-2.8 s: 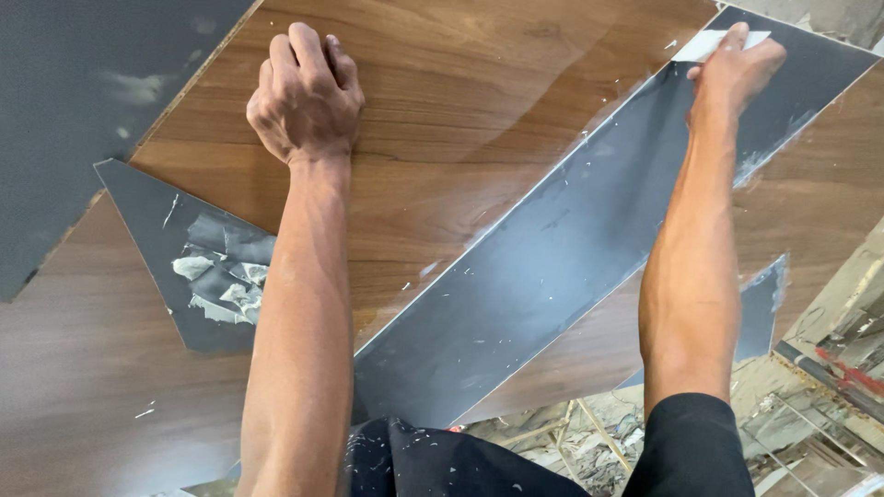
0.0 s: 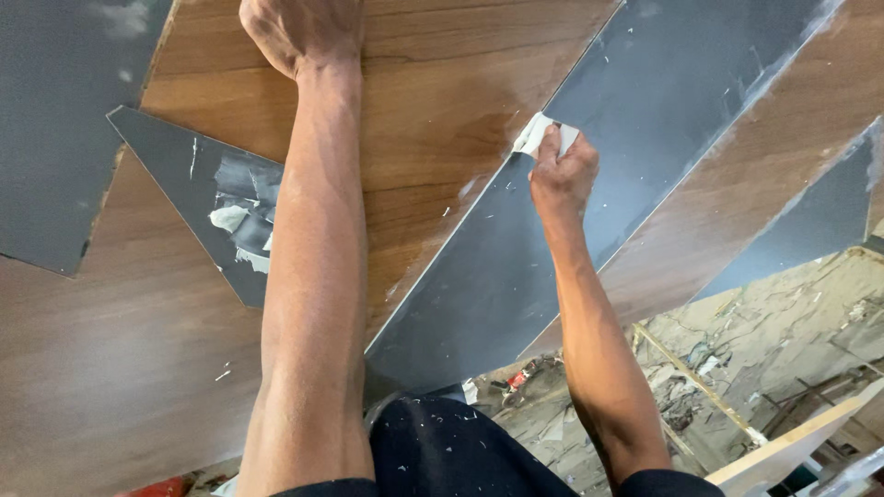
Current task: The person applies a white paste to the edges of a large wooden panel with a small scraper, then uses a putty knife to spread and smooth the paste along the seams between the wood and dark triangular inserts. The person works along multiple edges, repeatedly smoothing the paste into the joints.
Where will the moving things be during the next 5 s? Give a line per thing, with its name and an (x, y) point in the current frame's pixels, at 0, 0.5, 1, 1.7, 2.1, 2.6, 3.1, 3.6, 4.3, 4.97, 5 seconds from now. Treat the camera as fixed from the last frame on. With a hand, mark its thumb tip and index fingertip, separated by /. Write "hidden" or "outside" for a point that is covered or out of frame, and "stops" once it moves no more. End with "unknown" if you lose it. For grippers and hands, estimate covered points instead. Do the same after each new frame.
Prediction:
small putty scraper: (544, 135) (496, 198) (446, 253) (395, 323) (359, 374) (308, 214) (311, 240) (458, 343) (579, 314) (486, 409) (481, 414)
grey laminate offcut holding white paste: (228, 207) (228, 207) (228, 207) (228, 207) (228, 207) (228, 207) (228, 207) (228, 207) (244, 183) (211, 335) (203, 350)
right hand: (550, 126)/(540, 137) (501, 195)/(496, 197) (452, 249)/(452, 249) (400, 325)/(402, 319) (367, 374)/(367, 364) (324, 245)/(311, 223) (317, 279)/(301, 259) (473, 339)/(464, 328) (597, 320)/(594, 308) (502, 423)/(498, 403) (495, 426)/(493, 405)

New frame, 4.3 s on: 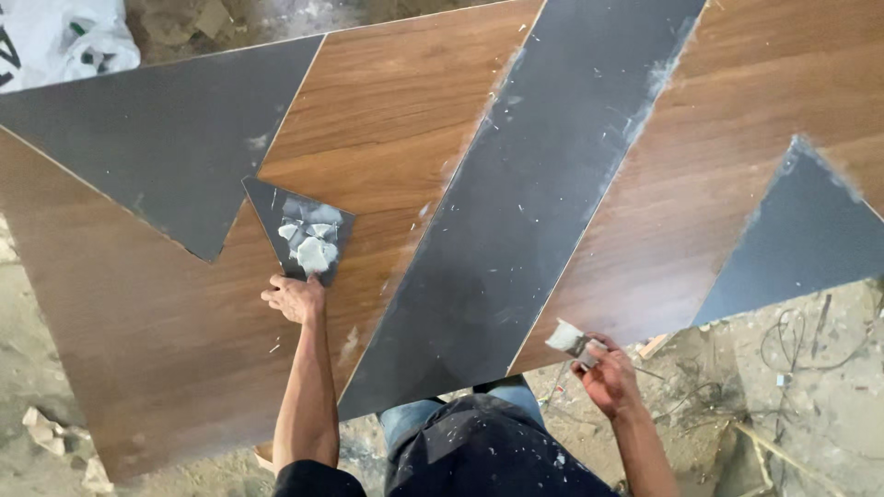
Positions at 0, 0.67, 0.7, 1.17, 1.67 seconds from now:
small putty scraper: (573, 342) (483, 423) (477, 427) (289, 448) (137, 480)
grey laminate offcut holding white paste: (304, 235) (238, 333) (231, 343) outside outside
left hand: (319, 270)/(273, 277) (278, 343)/(280, 321) (274, 352)/(275, 327) outside/(201, 459) outside
right hand: (590, 345)/(587, 336) (496, 435)/(494, 417) (489, 436)/(488, 418) (290, 454)/(292, 444) (125, 488)/(129, 470)

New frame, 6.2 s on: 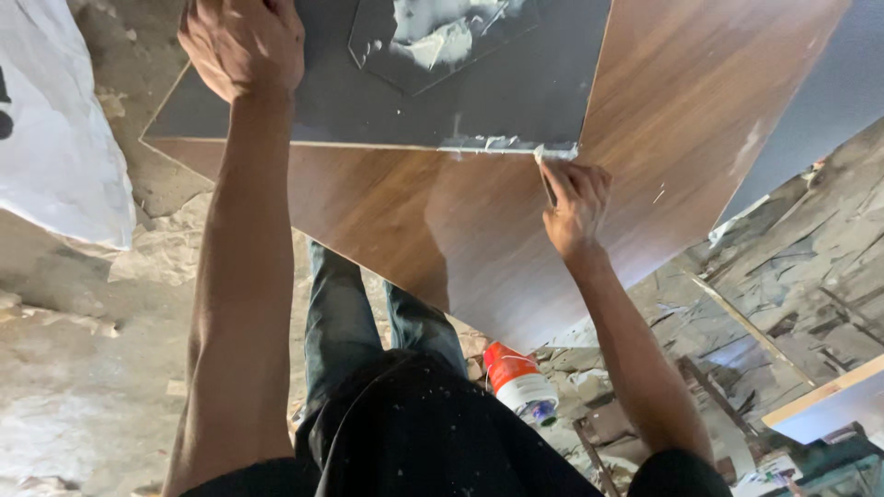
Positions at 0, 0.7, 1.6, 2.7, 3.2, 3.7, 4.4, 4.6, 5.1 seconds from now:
small putty scraper: (547, 171) (576, 183) (449, 161) (526, 60) (533, 64) (538, 18) (499, 38) (508, 85) (508, 116)
right hand: (562, 177)/(550, 156) (564, 180)/(564, 166) (455, 164)/(455, 154) (485, 76)/(522, 51) (505, 93)/(535, 57) (499, 42)/(537, 5) (486, 50)/(511, 22) (499, 108)/(523, 79) (477, 134)/(508, 107)

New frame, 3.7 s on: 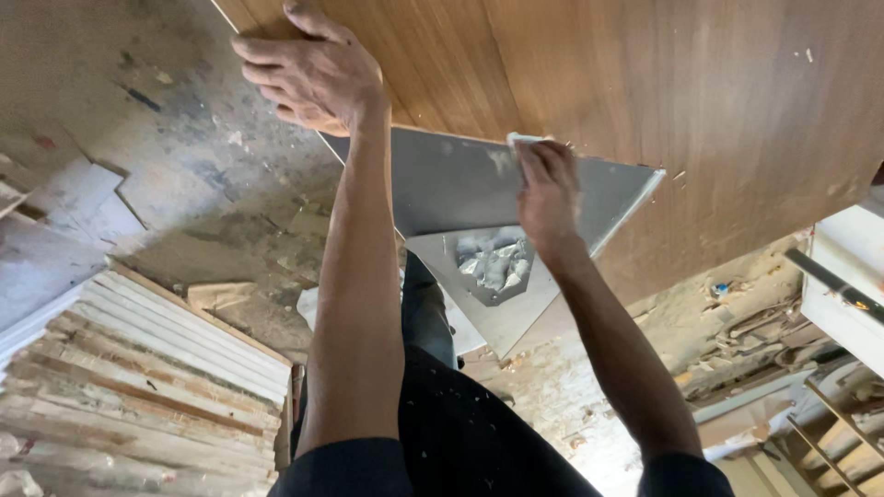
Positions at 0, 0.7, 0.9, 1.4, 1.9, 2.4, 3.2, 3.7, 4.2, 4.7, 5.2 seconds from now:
small putty scraper: (529, 145) (528, 178) (562, 170) (586, 167) (576, 165) (598, 159) (462, 261) (612, 177) (586, 161) (618, 167) (626, 179)
left hand: (287, 9)/(229, 40) (287, 10)/(232, 39) (281, 13)/(226, 43) (275, 13)/(223, 42) (272, 10)/(218, 38) (276, 13)/(219, 40) (439, 233)/(425, 173) unknown
right hand: (531, 185)/(521, 153) (530, 188)/(522, 167) (575, 184)/(565, 158) (584, 200)/(579, 172) (583, 191)/(575, 163) (591, 189)/(579, 165) (459, 281)/(454, 263) (610, 190)/(613, 171) (586, 193)/(584, 168) (612, 187)/(611, 173) (618, 192)/(618, 182)

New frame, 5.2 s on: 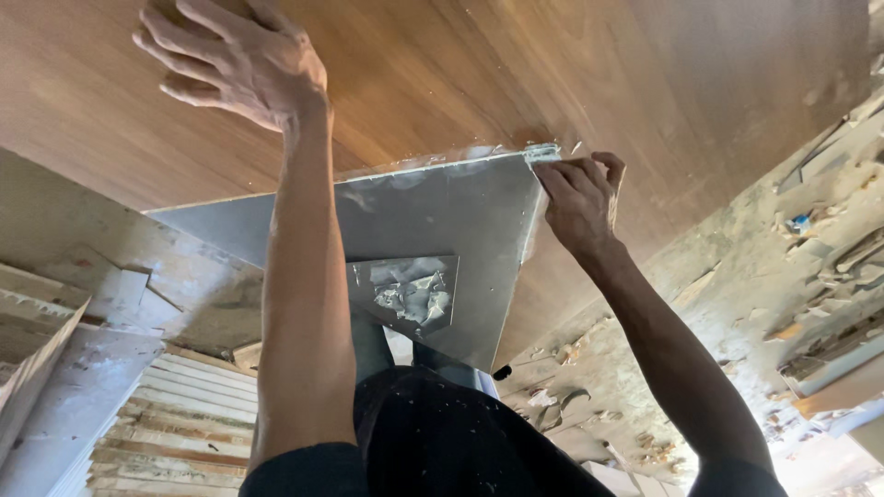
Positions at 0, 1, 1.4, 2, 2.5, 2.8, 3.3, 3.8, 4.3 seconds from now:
small putty scraper: (543, 159) (495, 256) (513, 306) (391, 310) (447, 427) (441, 478) (418, 463) (399, 419) (449, 359)
grey laminate offcut holding white paste: (405, 290) (405, 290) (405, 290) (409, 291) (459, 367) (478, 452) (444, 414) (391, 298) (119, 110)
left hand: outside outside/(177, 2) (263, 9)/(204, 10) (335, 285)/(337, 248) (380, 386)/(388, 365) (393, 451)/(420, 430) (388, 432)/(406, 392) (313, 344)/(320, 324) (124, 191)/(126, 156)
right hand: (540, 175)/(533, 165) (502, 268)/(496, 250) (521, 313)/(524, 299) (376, 323)/(397, 302) (431, 447)/(446, 449) (430, 494)/outside (418, 486)/(412, 475) (421, 435)/(419, 421) (458, 368)/(464, 359)

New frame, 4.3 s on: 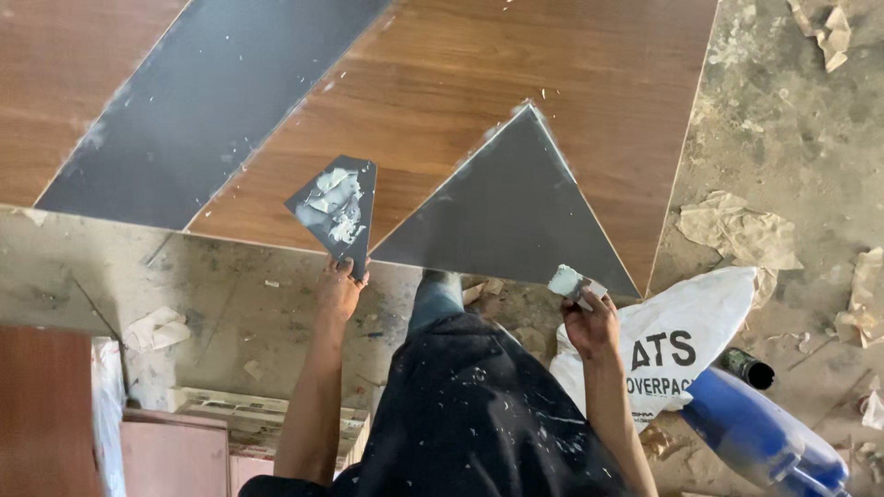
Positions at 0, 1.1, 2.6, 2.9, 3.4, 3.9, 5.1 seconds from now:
small putty scraper: (573, 286) (559, 165) (534, 188) (501, 201) (444, 250) (396, 223) (602, 283)
grey laminate offcut holding white paste: (337, 210) (369, 207) stops
left hand: (351, 259)/(348, 246) (309, 166)/(309, 167) (311, 168)/(310, 167) (310, 166)/(309, 167) (307, 160)/(305, 163) (335, 188)/(316, 174) (448, 52)/(437, 69)
right hand: (584, 289)/(586, 281) (557, 163)/(565, 166) (532, 188)/(547, 186) (501, 199)/(510, 196) (447, 248)/(455, 248) (402, 237)/(397, 216) (611, 282)/(611, 286)

